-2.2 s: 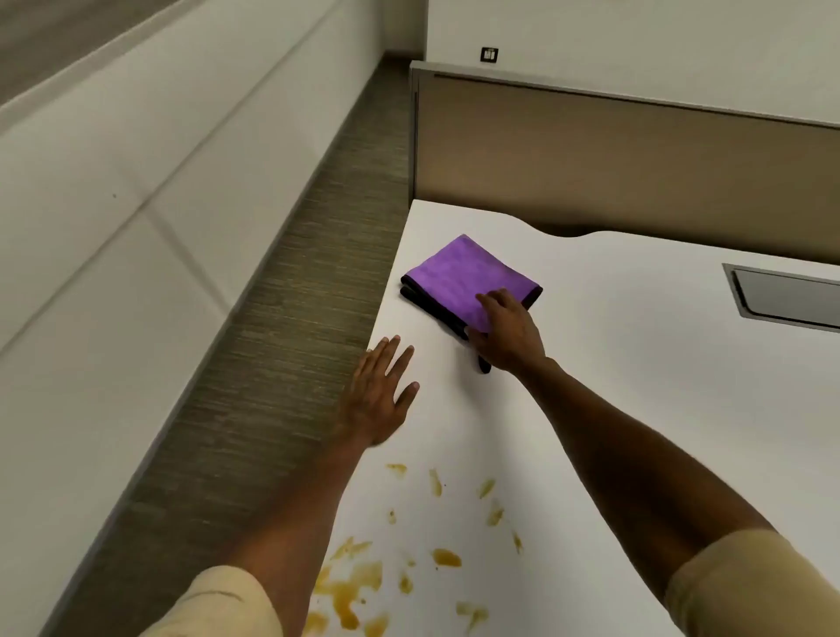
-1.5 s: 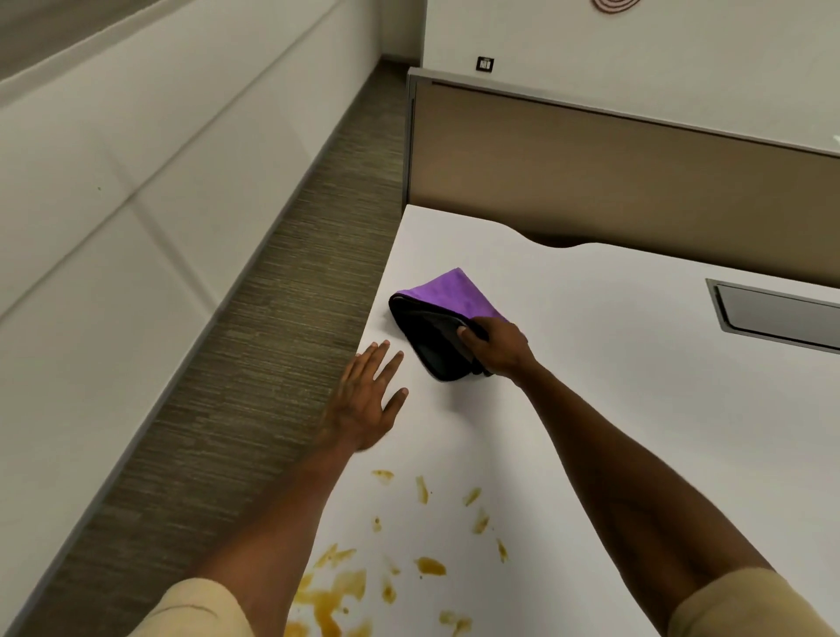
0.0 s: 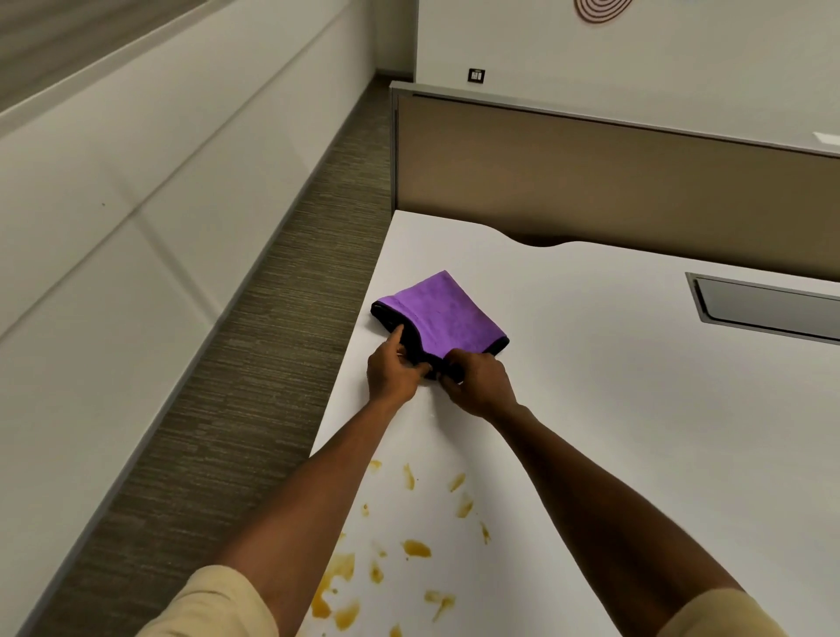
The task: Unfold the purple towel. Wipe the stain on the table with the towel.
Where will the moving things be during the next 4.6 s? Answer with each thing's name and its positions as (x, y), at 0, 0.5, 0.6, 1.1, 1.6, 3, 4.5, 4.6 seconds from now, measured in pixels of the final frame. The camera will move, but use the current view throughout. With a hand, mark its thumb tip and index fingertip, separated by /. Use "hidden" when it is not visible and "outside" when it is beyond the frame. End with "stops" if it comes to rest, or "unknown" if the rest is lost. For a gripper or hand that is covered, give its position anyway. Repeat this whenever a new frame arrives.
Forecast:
purple towel with black trim: (440, 319) (458, 321) (476, 311) (514, 306) (516, 340) (474, 463) (483, 495) (470, 527)
left hand: (428, 366)/(399, 326) (435, 350)/(389, 319) (436, 348)/(416, 331) (422, 341)/(432, 334) (381, 316)/(394, 313) (380, 408)/(376, 370) (392, 420)/(403, 383) (393, 421)/(403, 383)
right hand: (441, 376)/(449, 369) (492, 266)/(492, 279) (506, 242)/(504, 257) (575, 202)/(568, 217) (633, 369)/(624, 350) (448, 520)/(465, 470) (447, 507)/(468, 468) (435, 561)/(453, 513)

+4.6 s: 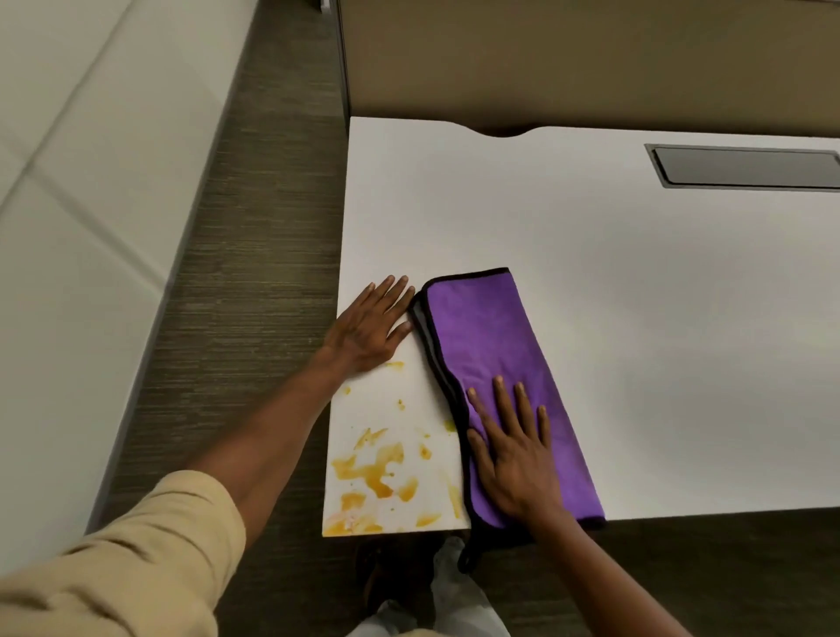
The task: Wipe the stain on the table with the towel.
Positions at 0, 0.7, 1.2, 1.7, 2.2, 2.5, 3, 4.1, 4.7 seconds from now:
purple towel with black trim: (501, 394) (523, 411) (476, 420) (474, 419) (476, 392) (450, 378) (467, 367) (475, 406) (463, 424)
left hand: (406, 323)/(407, 286) (406, 325)/(407, 290) (402, 319)/(406, 285) (400, 317)/(406, 285) (396, 312)/(407, 286) (389, 307)/(399, 279) stops
right hand: (476, 428)/(483, 387) (500, 436)/(513, 397) (433, 452)/(442, 408) (436, 467)/(446, 422) (434, 410)/(434, 371) (400, 386)/(403, 350) (430, 371)/(437, 337) (434, 427)/(446, 387) (427, 459)/(447, 416)

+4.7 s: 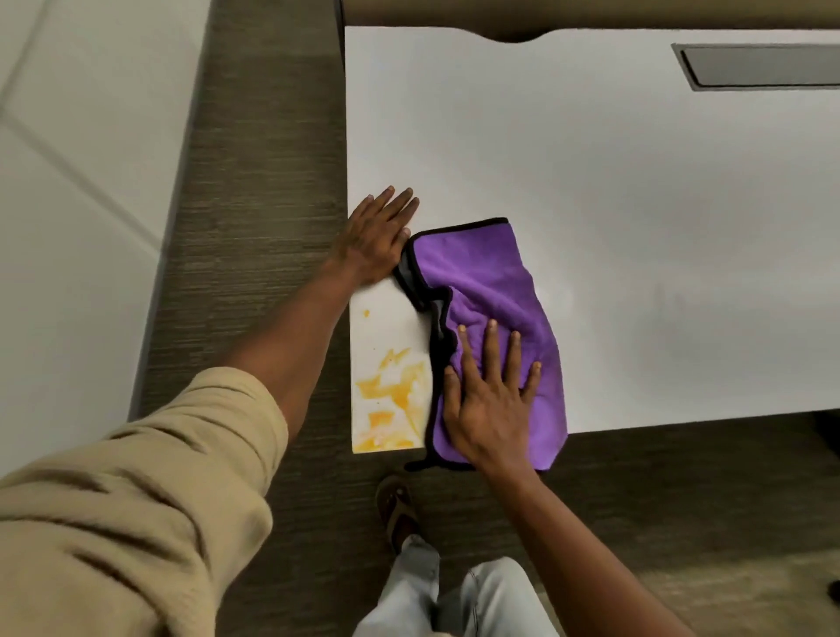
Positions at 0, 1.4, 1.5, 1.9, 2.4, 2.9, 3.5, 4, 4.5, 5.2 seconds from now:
purple towel with black trim: (490, 339) (453, 337) (440, 347) (428, 339) (427, 327) (483, 327) (433, 362) (431, 359) (445, 352) (471, 362)
left hand: (403, 232)/(412, 202) (397, 223)/(404, 204) (398, 229)/(404, 206) (403, 232)/(407, 210) (404, 219)/(404, 205) (408, 241)/(412, 215) (408, 235)/(406, 194) (415, 264)/(411, 206) (412, 270)/(412, 210) (414, 281)/(420, 227)
right hand: (454, 376)/(472, 333) (400, 343)/(399, 304) (392, 367)/(383, 327) (382, 351)/(370, 315) (385, 332)/(374, 299) (446, 326)/(457, 292) (390, 390)/(386, 351) (398, 396)/(394, 360) (435, 403)/(443, 361) (453, 409)/(470, 383)

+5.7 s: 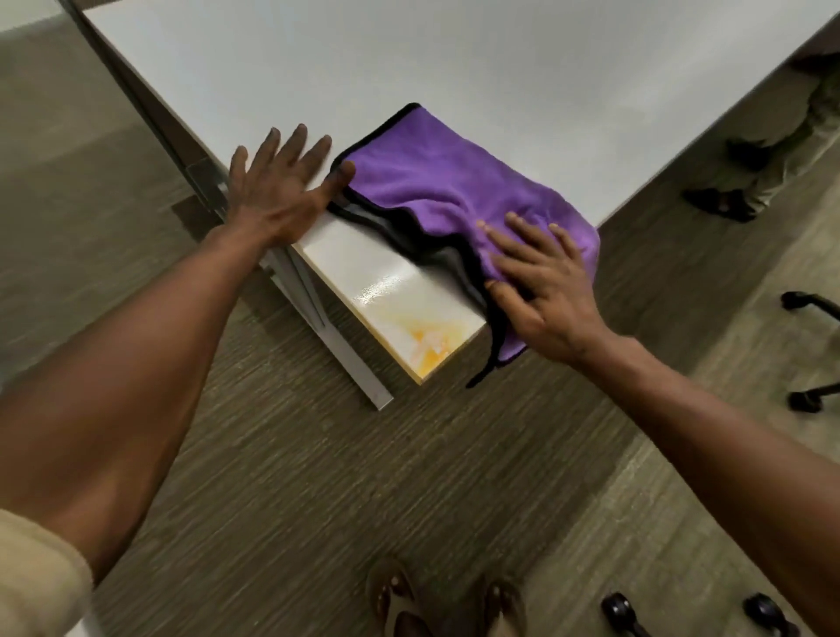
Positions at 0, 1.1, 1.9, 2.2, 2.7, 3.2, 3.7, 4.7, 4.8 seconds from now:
purple towel with black trim: (470, 217) (450, 241) (442, 256) (459, 242) (430, 274) (452, 258) (464, 235) (431, 260) (426, 269)
left hand: (348, 171)/(321, 138) (349, 175)/(324, 139) (347, 183)/(341, 142) stops
right hand: (488, 278)/(473, 246) (483, 324)/(462, 271) (459, 344)/(453, 289) (485, 321)/(486, 261) (424, 370)/(420, 315) (455, 349)/(450, 290) (487, 297)/(480, 269) (404, 290)/(386, 266) (428, 329)/(408, 307)

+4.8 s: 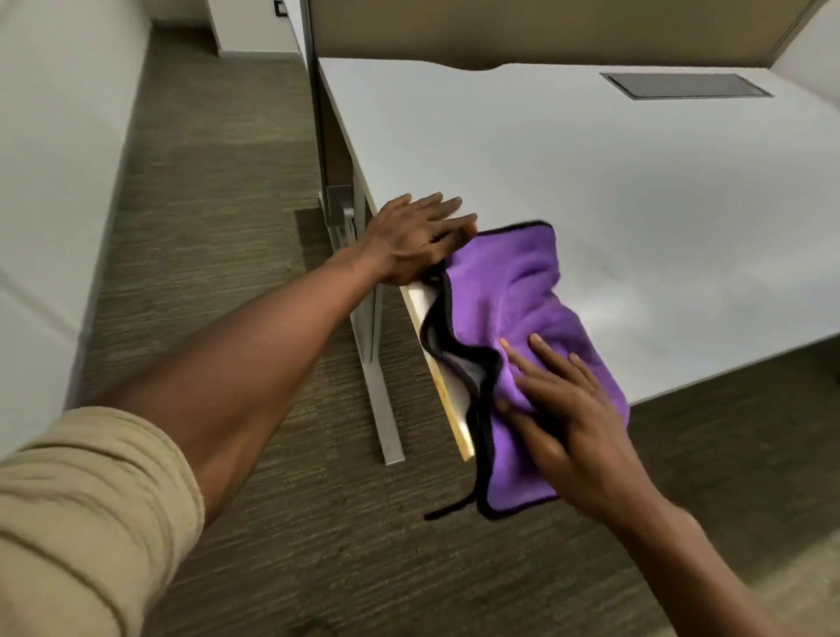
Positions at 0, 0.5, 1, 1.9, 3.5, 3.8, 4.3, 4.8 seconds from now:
purple towel with black trim: (518, 352) (510, 357) (508, 357) (509, 358) (472, 394) (478, 391) (477, 404) (471, 412)
left hand: (470, 229)/(472, 214) (473, 232)/(472, 215) (473, 230)/(471, 213) (473, 229)/(468, 216) (479, 208)/(467, 206) (478, 257)/(464, 210) (475, 249)/(463, 207) (475, 248)/(464, 208)
right hand: (499, 409)/(485, 379) (495, 408)/(482, 374) (487, 428)/(469, 389) (468, 398)/(456, 360) (430, 425)/(432, 411) (429, 429)/(450, 415) (445, 454)/(449, 433) (426, 441)/(449, 434)

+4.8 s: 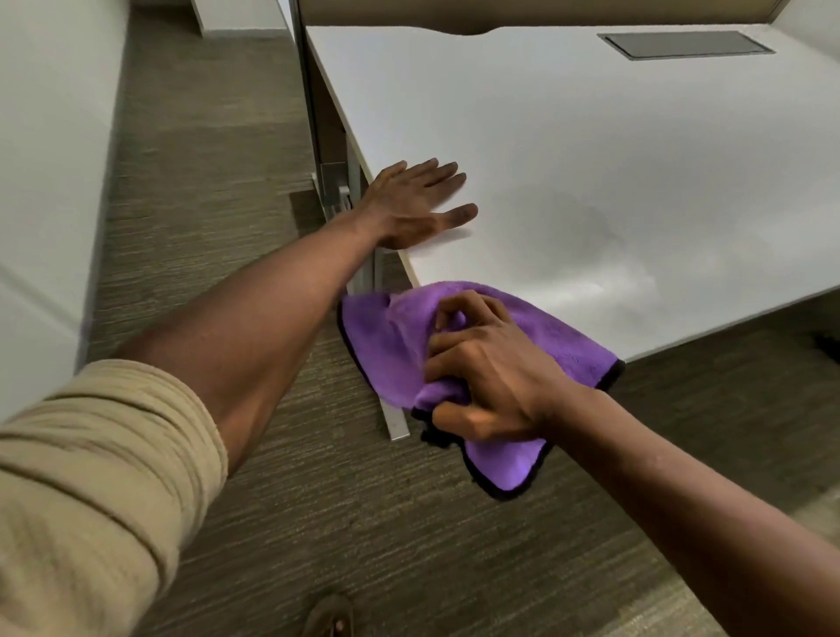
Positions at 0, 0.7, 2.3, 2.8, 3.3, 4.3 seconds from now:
purple towel with black trim: (472, 370) (490, 386) (550, 338) (547, 325) (543, 310) (678, 167)
right hand: (429, 399)/(452, 393) (480, 440)/(458, 433) (672, 267)/(656, 252) unknown

